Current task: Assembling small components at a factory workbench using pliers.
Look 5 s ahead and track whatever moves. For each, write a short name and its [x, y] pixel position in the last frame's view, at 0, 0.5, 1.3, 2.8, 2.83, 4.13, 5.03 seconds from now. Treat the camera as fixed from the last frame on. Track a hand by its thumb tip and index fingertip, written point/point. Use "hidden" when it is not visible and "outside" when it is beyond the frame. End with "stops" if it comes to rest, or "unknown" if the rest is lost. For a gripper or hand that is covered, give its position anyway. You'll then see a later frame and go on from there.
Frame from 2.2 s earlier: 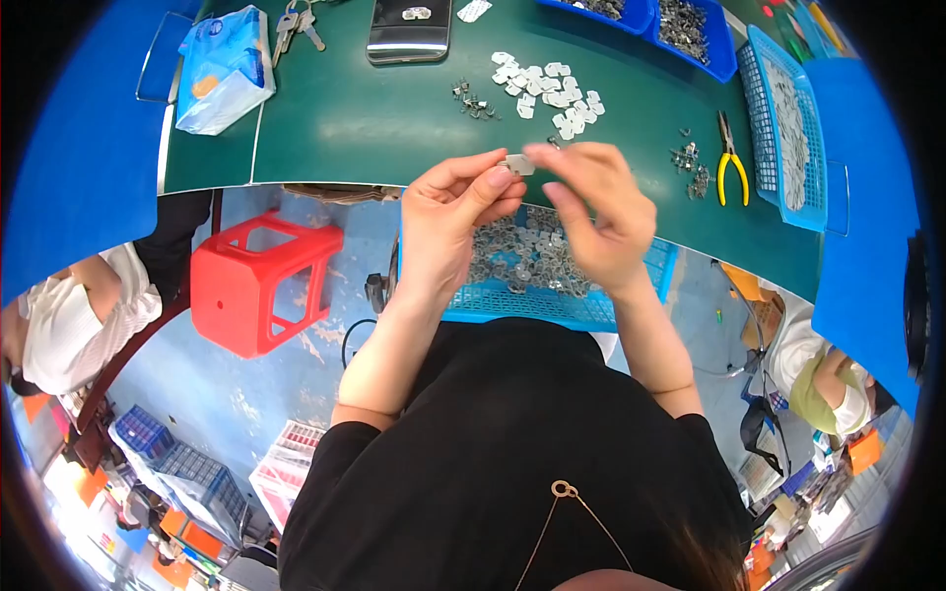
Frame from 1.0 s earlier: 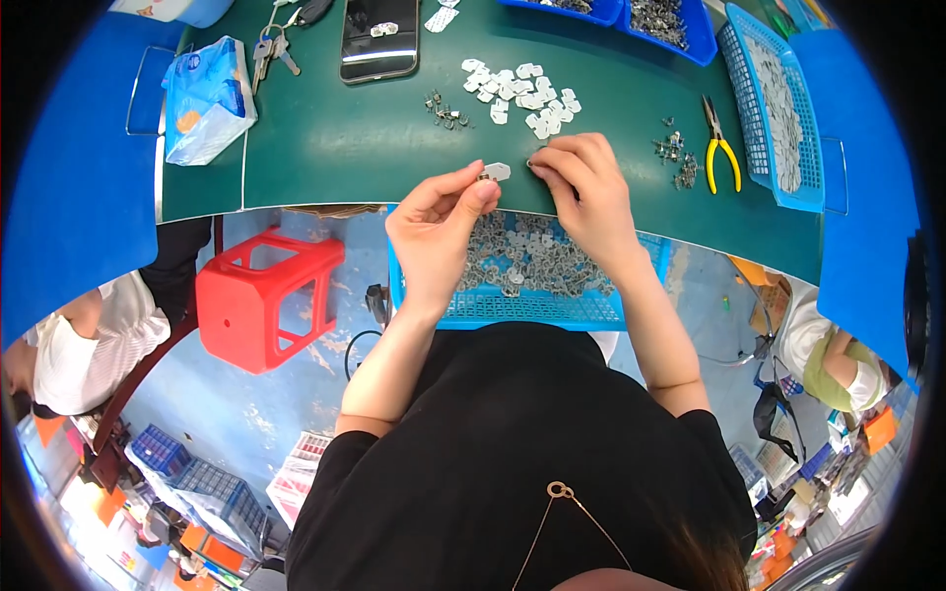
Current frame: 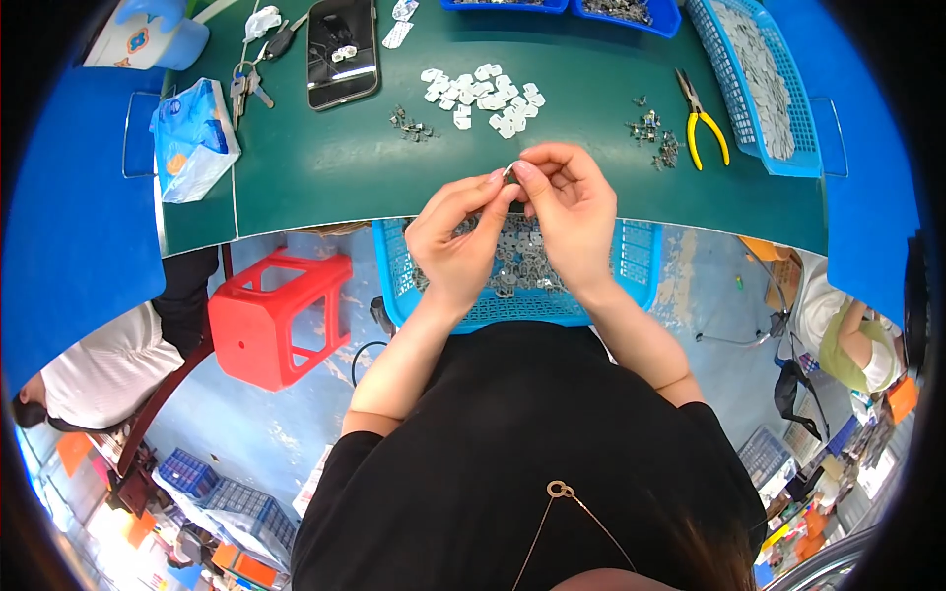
yellow-handled needle-nose pliers: [698, 114] [698, 114] [714, 161] [595, 255] [594, 254] [576, 262] [591, 256]
small white plate: [508, 168] [482, 185] [485, 219] [503, 252] [503, 250] [501, 257] [511, 250]
small metal clip: [513, 174] [490, 193] hidden hidden hidden hidden hidden
left hand: [506, 190]/[498, 176] [478, 199]/[462, 194] [481, 229]/[461, 227] [487, 265]/[470, 252] [487, 265]/[470, 253] [501, 273]/[481, 259] [501, 264]/[491, 258]
right hand: [518, 166]/[518, 155] [637, 133]/[639, 123] [704, 174]/[724, 143] [628, 269]/[607, 226] [629, 268]/[607, 224] [622, 264]/[596, 230] [638, 262]/[612, 228]

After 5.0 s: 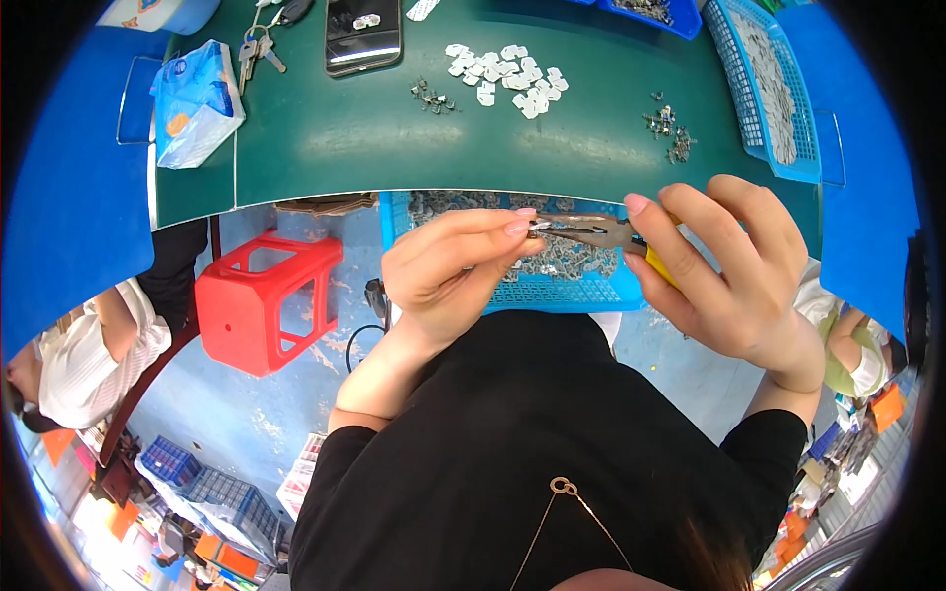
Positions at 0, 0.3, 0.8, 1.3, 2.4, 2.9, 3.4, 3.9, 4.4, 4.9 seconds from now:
yellow-handled needle-nose pliers: [622, 235] [620, 239] [619, 241] [619, 244] [607, 107] stops
small white plate: hidden hidden hidden hidden hidden hidden [422, 155] [454, 124] [477, 129] [506, 140]
small metal clip: hidden hidden hidden hidden hidden hidden [457, 101] [456, 135] [476, 141] [500, 152]
left hand: [525, 241]/[521, 232] [524, 241]/[522, 230] [525, 239]/[524, 229] [524, 240]/[527, 230] [508, 149]/[491, 98] [470, 198]/[479, 180] [414, 161]/[408, 139] [440, 146]/[432, 132] [461, 163]/[464, 143] [492, 168]/[479, 153]
right hand: [664, 245]/[649, 207] [661, 246]/[643, 208] [659, 251]/[644, 209] [658, 249]/[653, 225] [595, 129]/[620, 99] [479, 127]/[475, 107] [477, 112]/[471, 99] [473, 132]/[474, 114] [482, 140]/[486, 120] [532, 154]/[529, 143]

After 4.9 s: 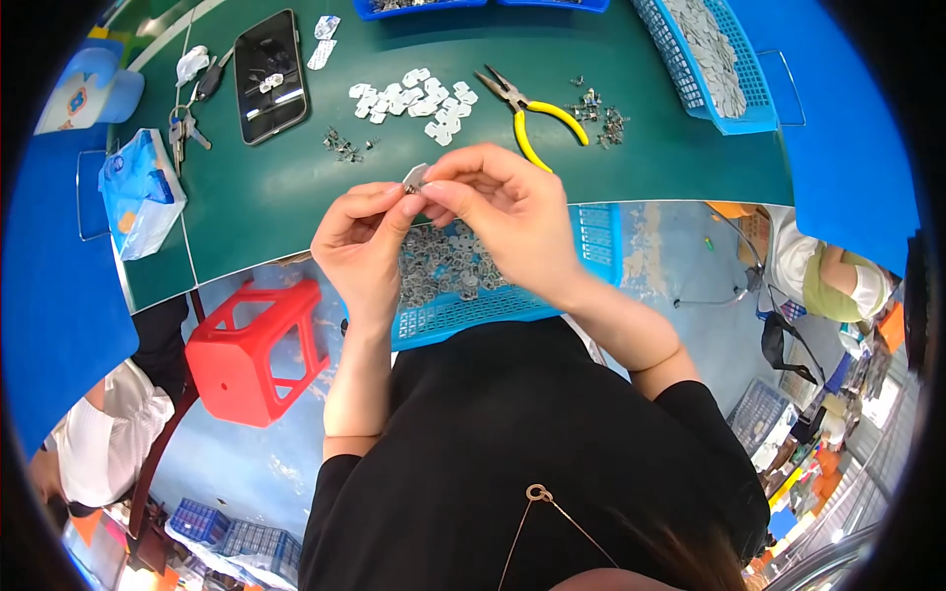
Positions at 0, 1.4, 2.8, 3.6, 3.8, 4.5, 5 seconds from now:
yellow-handled needle-nose pliers: [525, 108] [525, 108] [534, 105] [499, 209] [498, 212] [496, 222] [529, 215]
small white plate: [415, 176] [428, 178] [420, 213] [415, 220] [420, 223] [430, 230] [425, 234]
left hand: [412, 204]/[394, 194] [429, 207]/[410, 179] [414, 232]/[399, 223] [410, 235]/[396, 227] [412, 235]/[400, 229] [418, 242]/[412, 233] [423, 259]/[402, 245]
right hand: [440, 187]/[437, 174] [445, 176]/[443, 159] [552, 139]/[549, 84] [551, 209]/[497, 184] [554, 209]/[499, 188] [563, 217]/[507, 199] [578, 217]/[522, 192]

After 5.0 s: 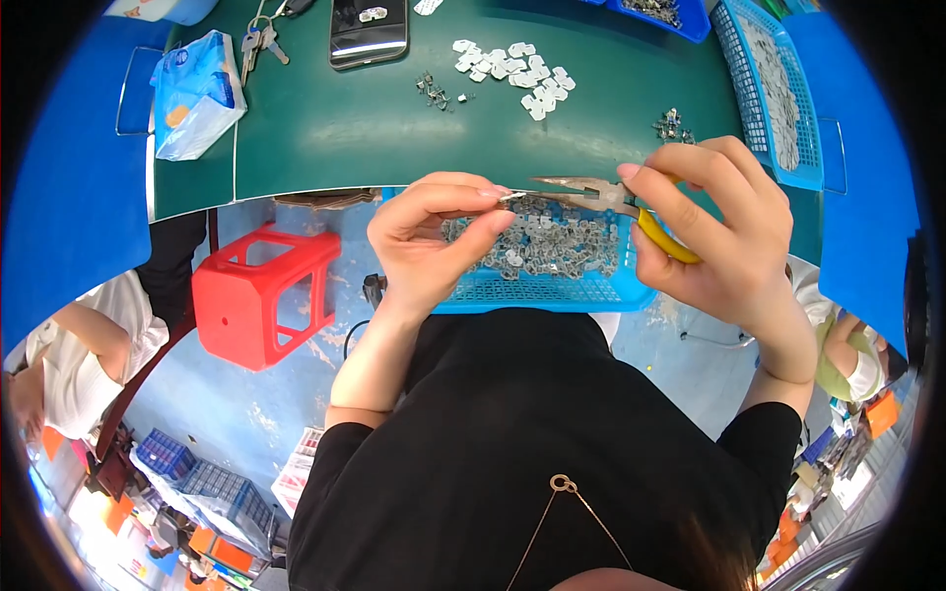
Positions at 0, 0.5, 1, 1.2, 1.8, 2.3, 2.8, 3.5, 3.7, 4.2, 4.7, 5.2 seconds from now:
yellow-handled needle-nose pliers: [625, 201] [598, 209] [591, 210] [593, 211] [595, 213] [598, 214] [603, 217] [597, 216] [598, 217] [609, 213] stops
left hand: [502, 220]/[490, 199] [505, 219]/[496, 194] [504, 215]/[495, 188] [503, 215]/[480, 171] [507, 211]/[474, 158] [506, 212]/[471, 159] [507, 214]/[468, 160] [510, 214]/[474, 157] [513, 214]/[476, 152] [515, 210]/[475, 152] [514, 211]/[476, 160] [506, 210]/[486, 166]
right hand: [663, 216]/[633, 177] [655, 221]/[619, 185] [649, 226]/[615, 187] [648, 228]/[616, 189] [650, 232]/[622, 188] [653, 233]/[622, 189] [657, 234]/[627, 189] [654, 230]/[623, 192] [652, 231]/[624, 197] [657, 227]/[630, 185] stops

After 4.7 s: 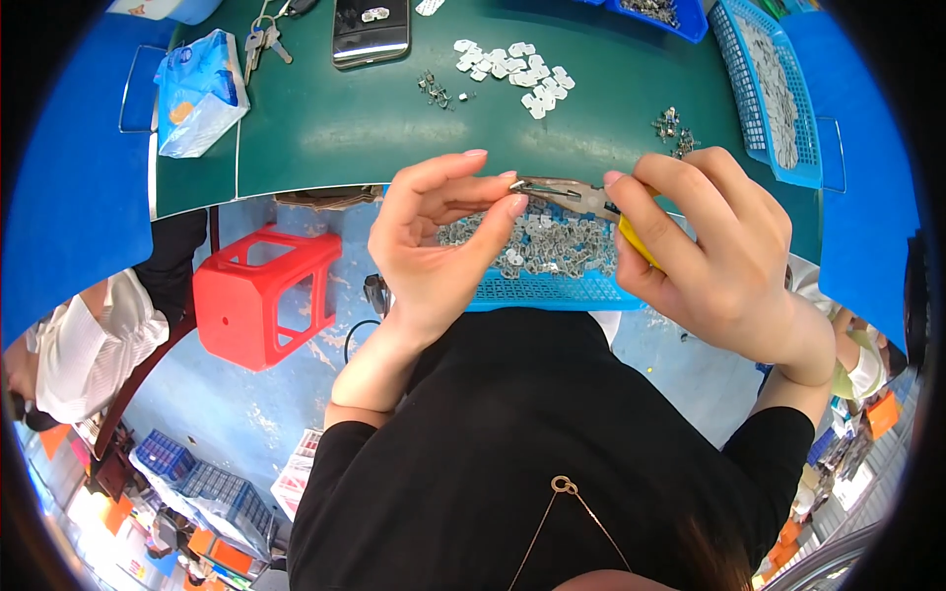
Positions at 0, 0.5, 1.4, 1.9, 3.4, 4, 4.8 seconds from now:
yellow-handled needle-nose pliers: [606, 202] [613, 203] [613, 213] [618, 212] [615, 217] [615, 224] [722, 130]
small white plate: [517, 183] [518, 182] [511, 186] [519, 186] [523, 199] [523, 215] hidden
left hand: [515, 206]/[478, 155] [508, 204]/[488, 161] [505, 213]/[500, 172] [515, 214]/[508, 175] [517, 222]/[514, 194] [516, 236]/[509, 207] [528, 128]/[538, 106]
right hand: [654, 223]/[627, 182] [655, 229]/[627, 178] [658, 237]/[631, 186] [663, 237]/[633, 182] [669, 238]/[633, 193] [658, 242]/[631, 198] [713, 140]/[724, 127]

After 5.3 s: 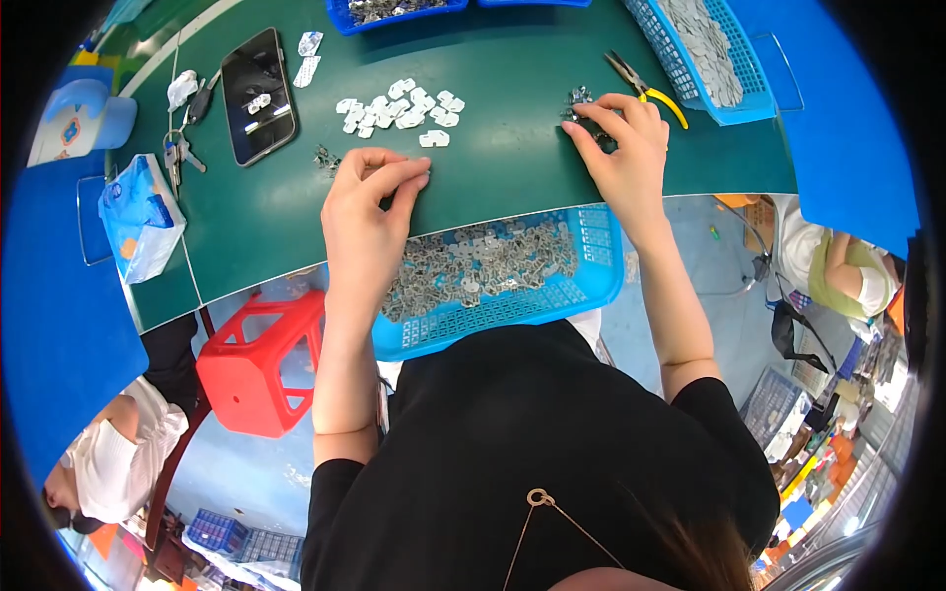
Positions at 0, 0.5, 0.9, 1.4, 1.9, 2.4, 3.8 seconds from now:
small white plate: hidden [448, 178] [438, 183] [430, 187] [423, 200] [408, 201] [368, 222]
small dark metal clip: hidden [512, 159] [481, 176] [443, 181] [434, 187] [420, 193] hidden
left hand: [418, 181]/[422, 161] [440, 194]/[434, 168] [435, 198]/[426, 168] [430, 205]/[425, 174] [421, 215]/[419, 182] [394, 216]/[393, 197] [360, 232]/[354, 212]
right hand: [577, 128]/[583, 114] [527, 157]/[513, 143] [485, 183]/[457, 161] [453, 190]/[443, 170] [447, 192]/[431, 177] [428, 200]/[414, 184] [378, 155]/[361, 141]

